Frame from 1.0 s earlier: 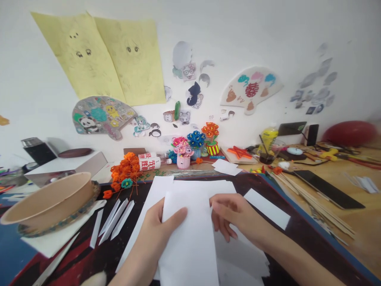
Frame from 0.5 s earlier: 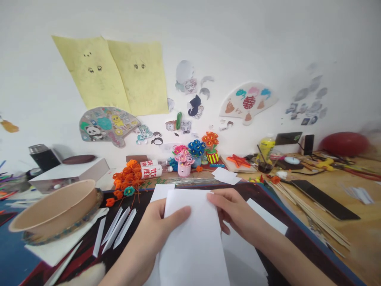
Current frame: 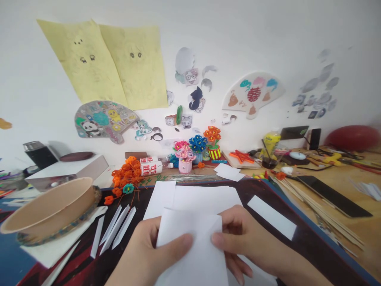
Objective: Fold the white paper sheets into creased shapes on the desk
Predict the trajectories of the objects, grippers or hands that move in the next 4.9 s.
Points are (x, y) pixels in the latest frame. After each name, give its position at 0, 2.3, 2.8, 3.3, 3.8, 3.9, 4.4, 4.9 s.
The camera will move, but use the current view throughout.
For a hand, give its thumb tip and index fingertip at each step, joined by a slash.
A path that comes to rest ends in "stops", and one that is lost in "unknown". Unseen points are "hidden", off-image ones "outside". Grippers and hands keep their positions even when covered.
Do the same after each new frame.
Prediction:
folded white paper sheet: (192, 256) (196, 253) (192, 251) (188, 252) (196, 268) (193, 265) (179, 221) (182, 224)
right hand: (214, 245)/(213, 257) (215, 245)/(214, 268) (203, 230)/(218, 248) (197, 229)/(217, 247) (216, 236)/(190, 223) (248, 259)/(197, 217) (233, 205)/(205, 184) (208, 207)/(209, 213)

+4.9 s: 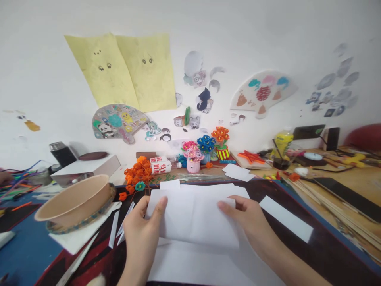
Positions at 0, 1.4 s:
left hand: (167, 198)/(162, 207) (171, 199)/(166, 200)
right hand: (219, 203)/(220, 210) (232, 194)/(245, 203)

